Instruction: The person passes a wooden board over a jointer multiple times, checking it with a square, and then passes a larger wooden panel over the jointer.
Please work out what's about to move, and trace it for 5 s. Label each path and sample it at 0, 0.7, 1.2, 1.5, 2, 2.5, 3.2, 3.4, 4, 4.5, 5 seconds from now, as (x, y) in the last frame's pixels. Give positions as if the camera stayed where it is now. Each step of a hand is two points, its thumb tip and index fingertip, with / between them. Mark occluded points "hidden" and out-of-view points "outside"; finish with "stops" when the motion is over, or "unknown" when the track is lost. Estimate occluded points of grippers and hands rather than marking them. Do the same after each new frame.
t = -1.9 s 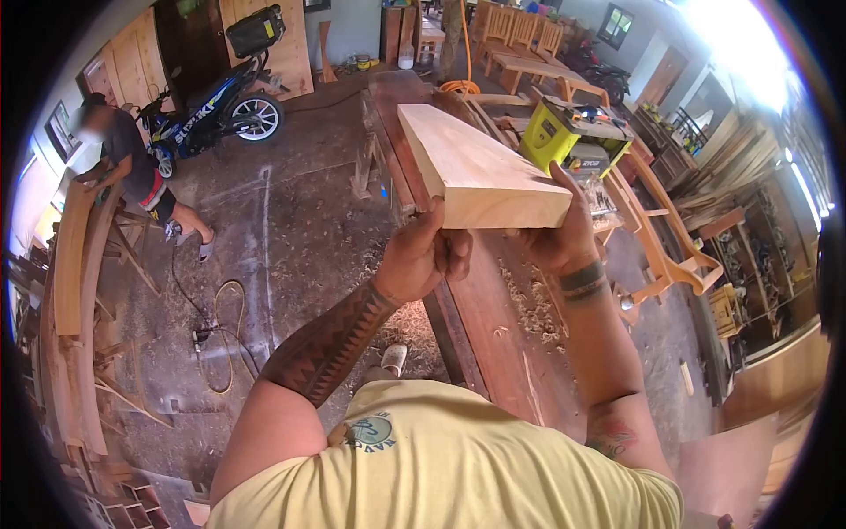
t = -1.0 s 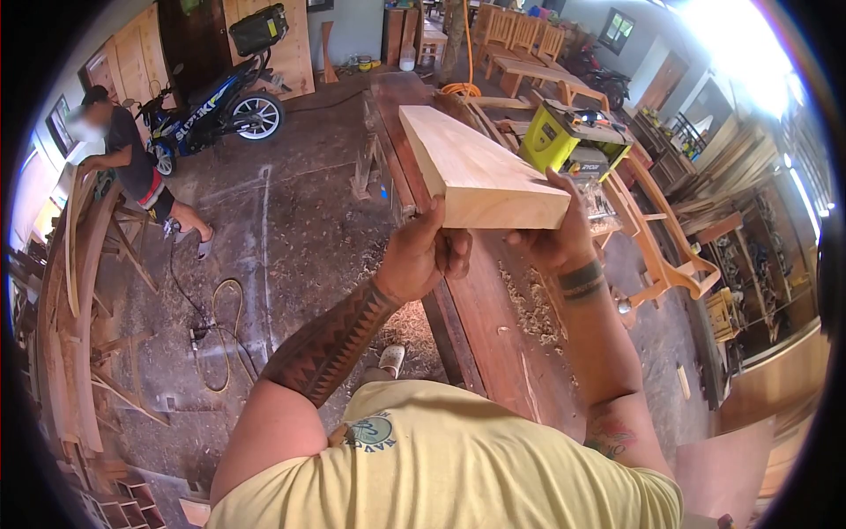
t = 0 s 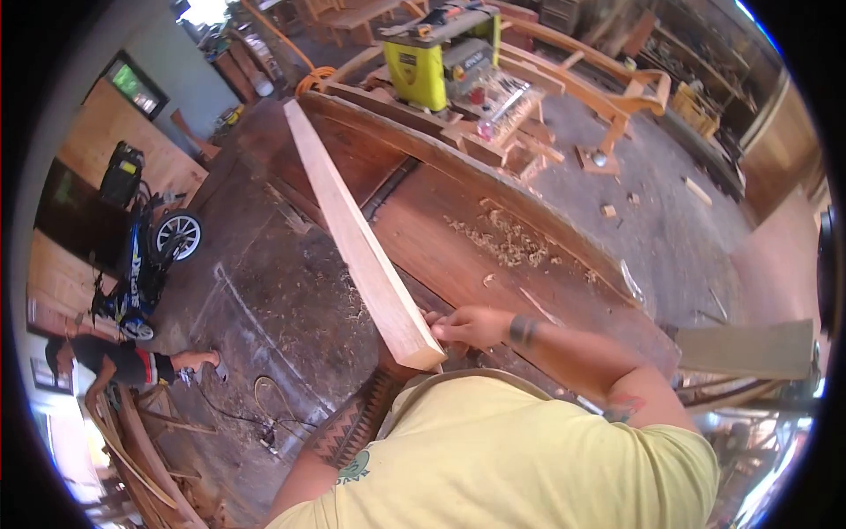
pale wooden board: (360, 245) (361, 245) (343, 250) (329, 240) (316, 237) (323, 241) (347, 244) (353, 247) (341, 253) (328, 260) (314, 278)
try square with yellow handle: hidden hidden (509, 225) (267, 190) (244, 194) (248, 191) hidden hidden hidden hidden hidden
left hand: (398, 312)/(424, 315) (385, 315)/(408, 313) (356, 306)/(398, 310) (331, 289)/(371, 279) (311, 279)/(357, 263) (328, 279)/(355, 267) (354, 295)/(385, 292) (366, 284)/(395, 285) (353, 310)/(386, 308) (366, 320)/(393, 315) (367, 355)/(404, 339)
right hand: (434, 329)/(447, 347) (573, 405)/(573, 395) (559, 237)/(561, 223) (312, 167)/(314, 155) (296, 163)/(301, 153) (293, 162)/(297, 154) (687, 394)/(687, 395) (636, 435)/(636, 434) (585, 410)/(586, 399) (511, 372)/(515, 364) (377, 336)/(380, 350)

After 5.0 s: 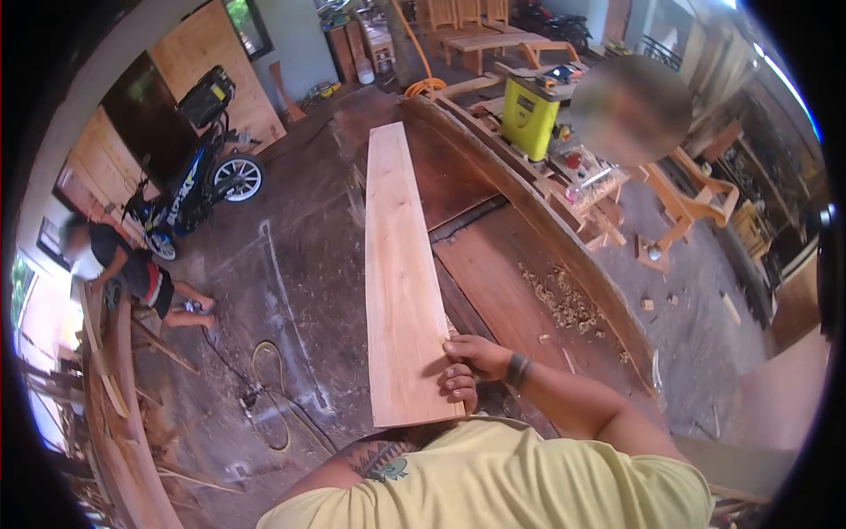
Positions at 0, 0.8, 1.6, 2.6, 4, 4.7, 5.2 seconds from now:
pale wooden board: (403, 271) (452, 243) (468, 264) (509, 314) (587, 401) (599, 408) (630, 427)
left hand: (424, 361)/(467, 357) (401, 284)/(465, 263) (449, 340)/(459, 352) (456, 252)/(466, 260) (556, 377)/(572, 377) (634, 429)/(597, 427) (656, 448)/(634, 441)
right hand: (445, 347)/(439, 360) (544, 247)/(508, 259) (554, 400)/(549, 373) (582, 380)/(571, 384) (675, 511)/(689, 494) (650, 513)/(660, 498) (657, 516)/(667, 495)

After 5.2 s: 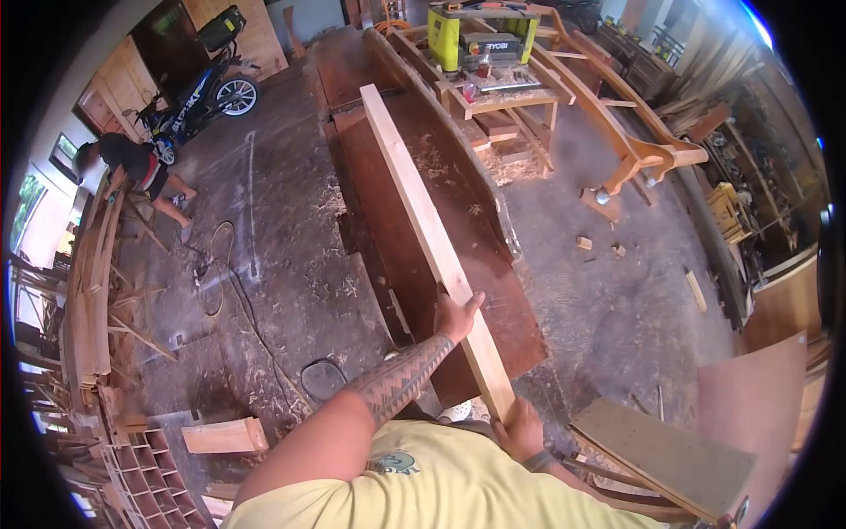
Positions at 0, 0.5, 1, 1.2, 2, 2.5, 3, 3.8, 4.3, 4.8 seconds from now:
pale wooden board: (431, 238) (441, 237) (454, 256) (455, 248) (459, 232) (465, 231) (455, 220) (447, 210) (441, 200) (434, 187)
left hand: (481, 293)/(455, 279) (481, 285)/(456, 299) (509, 330)/(495, 342) (506, 308)/(494, 321) (509, 311)/(503, 330) (505, 304)/(504, 323) (499, 293)/(494, 314) (498, 281)/(498, 299) (488, 272)/(484, 289) (485, 254)/(478, 280)
right hand: (494, 423)/(516, 397) (491, 395)/(512, 366) (514, 427)/(535, 399) (512, 406)/(535, 377) (507, 372)/(523, 355) (507, 365)/(522, 351) (502, 354)/(517, 339) (497, 342)/(513, 329) (491, 328)/(507, 316) (484, 312)/(501, 300)

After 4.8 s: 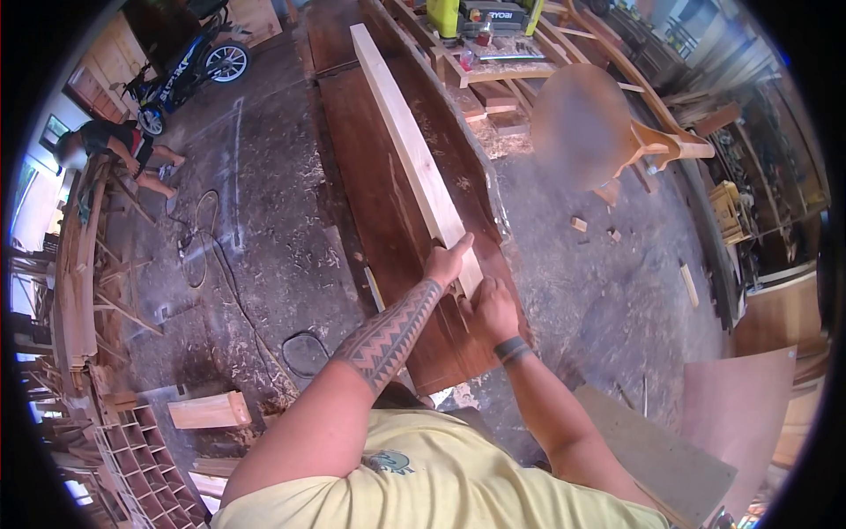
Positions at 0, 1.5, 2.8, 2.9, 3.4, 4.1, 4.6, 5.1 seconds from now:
pale wooden board: (416, 159) (396, 126) (384, 112) (383, 112) (381, 107) (363, 79) (364, 71) (365, 68)
left hand: (470, 235)/(462, 262) (447, 181)/(442, 205) unknown
right hand: (465, 300)/(484, 287) (439, 238)/(459, 231) (418, 185)/(433, 183) (417, 182)/(432, 180) (409, 165)/(427, 162) (398, 144)/(413, 142) (394, 132)/(409, 130) (389, 121)/(404, 121)

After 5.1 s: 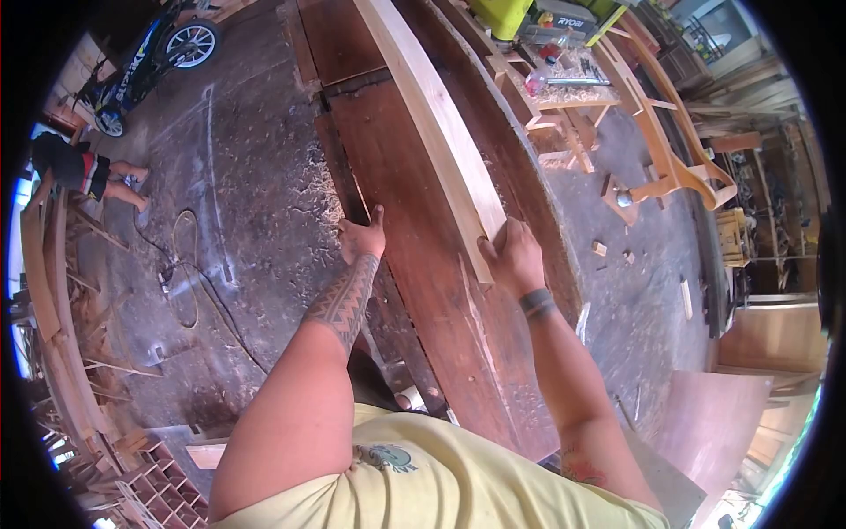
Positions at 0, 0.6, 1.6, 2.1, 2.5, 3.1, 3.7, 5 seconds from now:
pale wooden board: (436, 126) (427, 107) (412, 81) (405, 71) (400, 62) (391, 53) (389, 46) (380, 28)
right hand: (483, 241)/(504, 242) (471, 211)/(492, 213) (449, 161)/(469, 164) (437, 139)/(458, 141) (428, 121)/(448, 124) (417, 99)/(437, 100) (408, 79)/(431, 79) (398, 50)/(414, 50)

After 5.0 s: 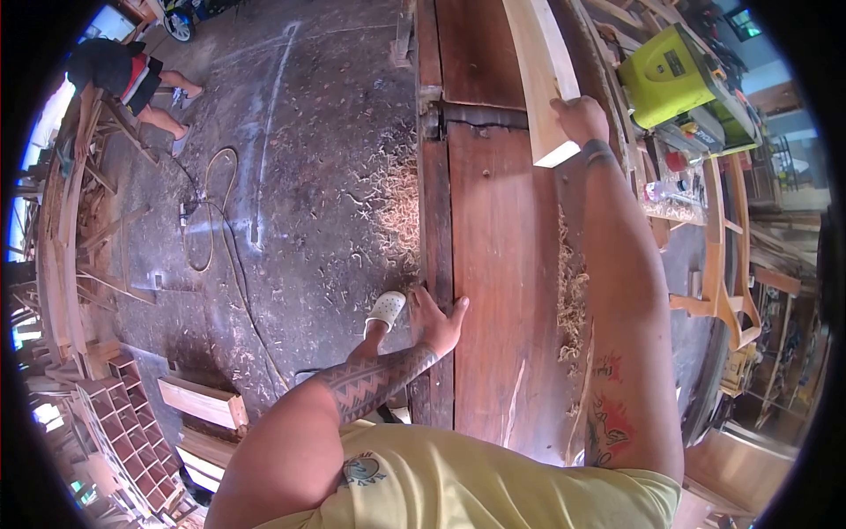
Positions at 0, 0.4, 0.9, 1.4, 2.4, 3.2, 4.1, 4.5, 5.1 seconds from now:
pale wooden board: (542, 66) (540, 61) (538, 55) (534, 46) (528, 114) (485, 283) outside hidden outside
left hand: (465, 301)/(425, 288) (465, 302)/(427, 287) (463, 306)/(427, 291) (463, 308)/(425, 290) (444, 298)/(422, 282) (472, 131)/(491, 161) outside outside outside
right hand: (553, 106)/(567, 112) (552, 87)/(568, 95) (547, 75)/(559, 78) (545, 56)/(560, 68) (582, 325)/(584, 289) outside outside outside outside

